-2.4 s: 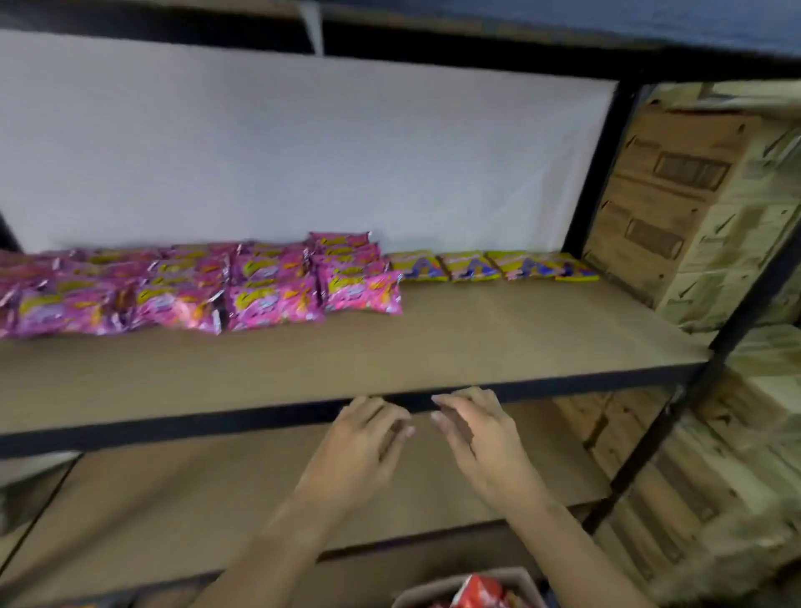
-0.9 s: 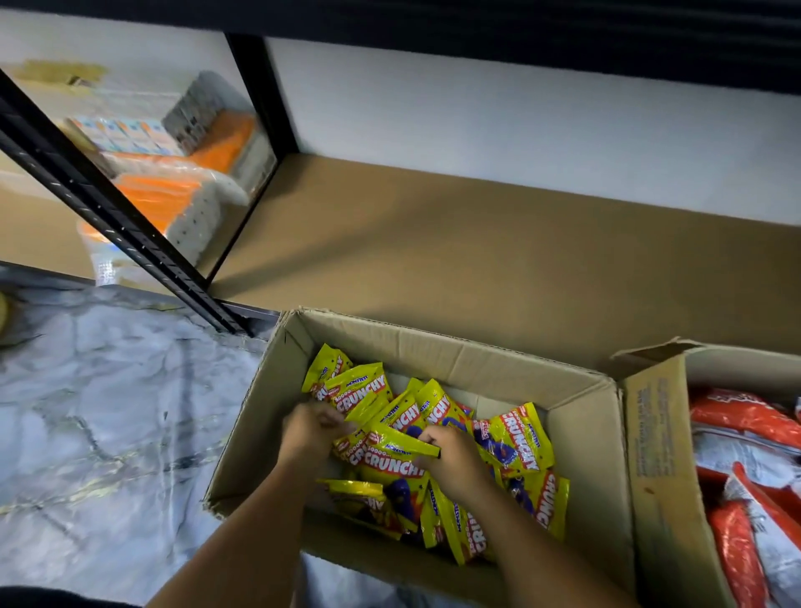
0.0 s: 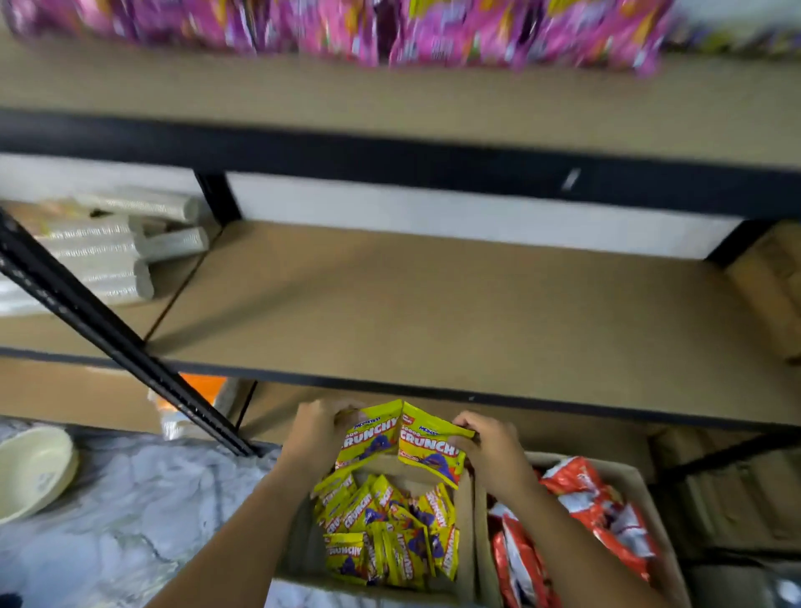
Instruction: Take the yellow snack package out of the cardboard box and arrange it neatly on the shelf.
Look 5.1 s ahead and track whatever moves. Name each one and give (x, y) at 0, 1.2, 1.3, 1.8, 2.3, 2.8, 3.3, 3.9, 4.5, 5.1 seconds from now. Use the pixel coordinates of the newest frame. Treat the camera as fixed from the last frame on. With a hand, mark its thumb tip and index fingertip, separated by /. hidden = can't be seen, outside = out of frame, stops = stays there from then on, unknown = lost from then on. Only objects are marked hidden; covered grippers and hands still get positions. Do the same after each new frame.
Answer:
yellow Crunchy snack packet: (367, 439) outside outside (688, 38) (660, 57) (681, 29) (684, 18) stops
yellow Crunchy snack packet: (433, 444) outside outside outside (757, 63) (787, 25) (787, 20) (791, 15) stops
left hand: (360, 416)/(361, 412) outside outside outside outside (725, 43)/(725, 10) (701, 56)/(735, 1) (687, 60)/(705, 26) (402, 395)/(409, 377) (356, 535)/(357, 512)
right hand: (444, 437)/(452, 441) outside outside outside outside (785, 35)/outside (777, 41)/(783, 9) (719, 93)/(722, 66) (454, 397)/(460, 383) (399, 535)/(392, 508)

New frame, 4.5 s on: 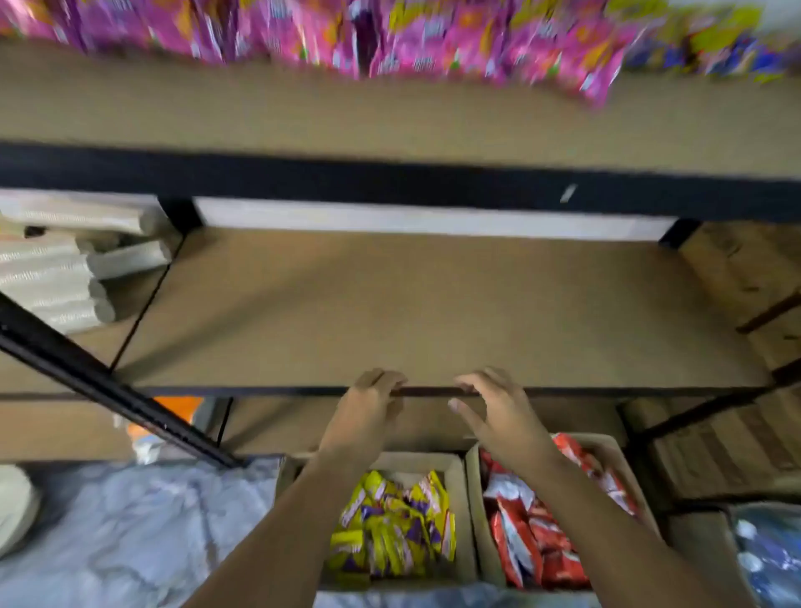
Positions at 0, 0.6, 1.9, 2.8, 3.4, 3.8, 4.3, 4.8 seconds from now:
yellow Crunchy snack packet: hidden hidden (397, 457) (781, 80) outside (795, 64) outside outside
yellow Crunchy snack packet: hidden hidden (465, 471) outside outside outside outside outside
left hand: (400, 403)/(405, 385) (354, 537)/(353, 514) (400, 452)/(391, 451) outside outside outside outside outside
right hand: (453, 401)/(456, 386) (397, 531)/(387, 506) (481, 464)/(489, 463) outside outside outside outside outside

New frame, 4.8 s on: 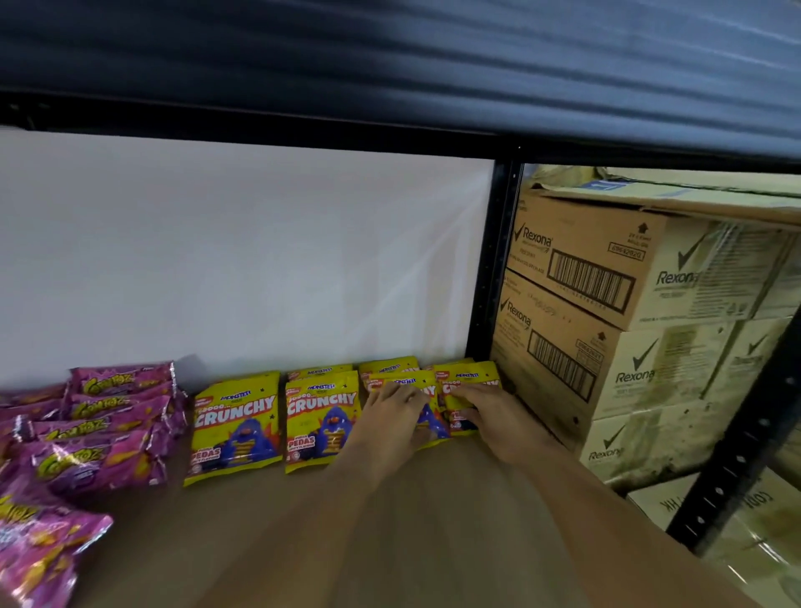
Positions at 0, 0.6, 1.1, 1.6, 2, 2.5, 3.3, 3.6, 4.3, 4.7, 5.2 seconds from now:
yellow Crunchy snack packet: hidden hidden hidden hidden outside outside outside outside outside (117, 565) (225, 465)
yellow Crunchy snack packet: hidden hidden hidden hidden outside outside outside outside outside (274, 543) (325, 450)
left hand: (436, 426)/(430, 389) outside/(271, 572) outside outside outside outside outside outside outside (187, 475)/(180, 454) (246, 414)/(242, 401)
right hand: (458, 411)/(450, 387) (304, 604)/(317, 555) outside outside outside outside outside outside outside (326, 500)/(350, 483) (350, 414)/(366, 401)

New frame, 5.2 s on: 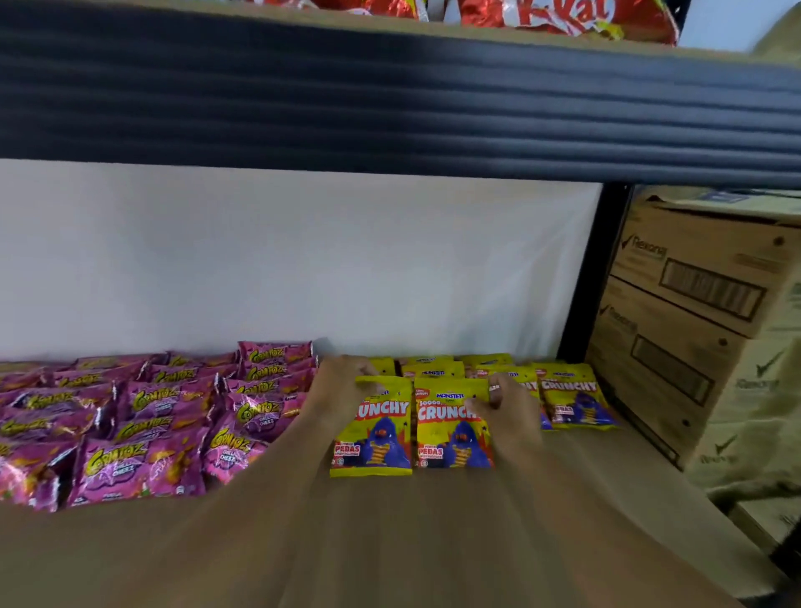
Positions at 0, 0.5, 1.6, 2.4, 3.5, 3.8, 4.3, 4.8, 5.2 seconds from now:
yellow Crunchy snack packet: hidden hidden hidden hidden outside outside outside outside (448, 577)
yellow Crunchy snack packet: hidden hidden hidden hidden outside outside outside outside (544, 591)
left hand: (383, 389)/(377, 378) (392, 417)/(388, 392) (321, 582)/(328, 529) outside outside outside outside outside outside/(446, 503)
right hand: (467, 397)/(481, 387) (437, 424)/(453, 399) (355, 582)/(370, 526) outside outside outside outside outside outside/(585, 524)

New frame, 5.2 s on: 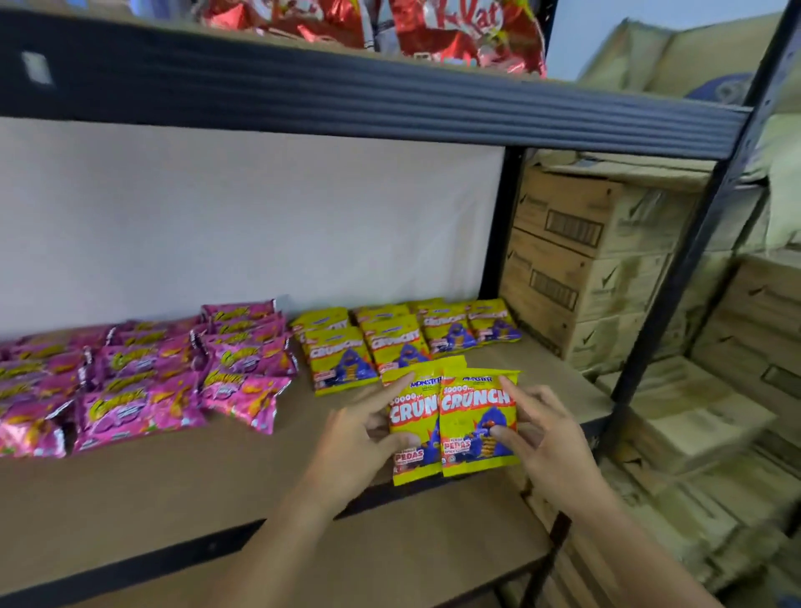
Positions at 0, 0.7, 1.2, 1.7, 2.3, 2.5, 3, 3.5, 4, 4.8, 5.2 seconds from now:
yellow Crunchy snack packet: (419, 420) (459, 344) (462, 339) stops
yellow Crunchy snack packet: (479, 422) (506, 336) (505, 332) stops
left hand: (421, 441)/(414, 372) (456, 344)/(446, 313) (484, 351)/(479, 322) (483, 348)/(473, 321) (426, 444)/(426, 415) (350, 582)/(352, 547) outside outside outside outside outside
right hand: (495, 430)/(501, 379) (527, 338)/(520, 309) (509, 341)/(515, 311) (506, 341)/(510, 310) (457, 439)/(455, 418) (381, 564)/(381, 525) outside outside outside outside outside/(382, 596)

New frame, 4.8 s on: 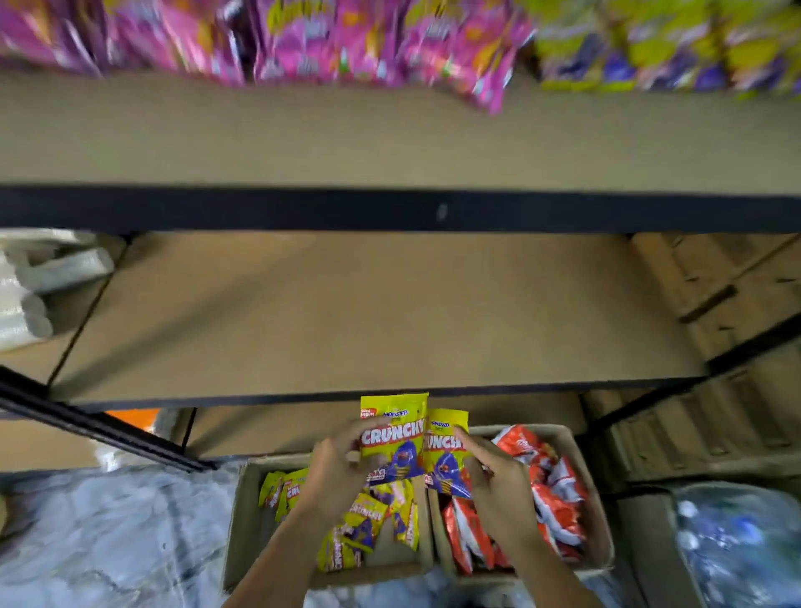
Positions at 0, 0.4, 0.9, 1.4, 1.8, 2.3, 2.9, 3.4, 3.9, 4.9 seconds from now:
yellow Crunchy snack packet: (393, 438) (551, 320) outside outside (637, 30) (648, 19) (648, 19) outside hidden hidden
yellow Crunchy snack packet: (446, 451) (639, 352) outside outside (742, 26) (774, 2) (759, 17) outside hidden hidden
left hand: (386, 459)/(390, 421) (505, 358)/(526, 303) (793, 119)/outside (614, 59)/outside (568, 73)/(598, 29) (625, 64)/(611, 16) (632, 69)/(620, 11) (588, 221)/(607, 185) (338, 463)/(341, 441) (346, 502)/(338, 494)
right hand: (476, 464)/(456, 426) (634, 376)/(632, 326) outside (786, 41)/outside (700, 63)/(717, 27) (729, 44)/(720, 22) (687, 77)/(697, 39) (641, 204)/(649, 162) (391, 462)/(391, 444) (361, 530)/(377, 502)

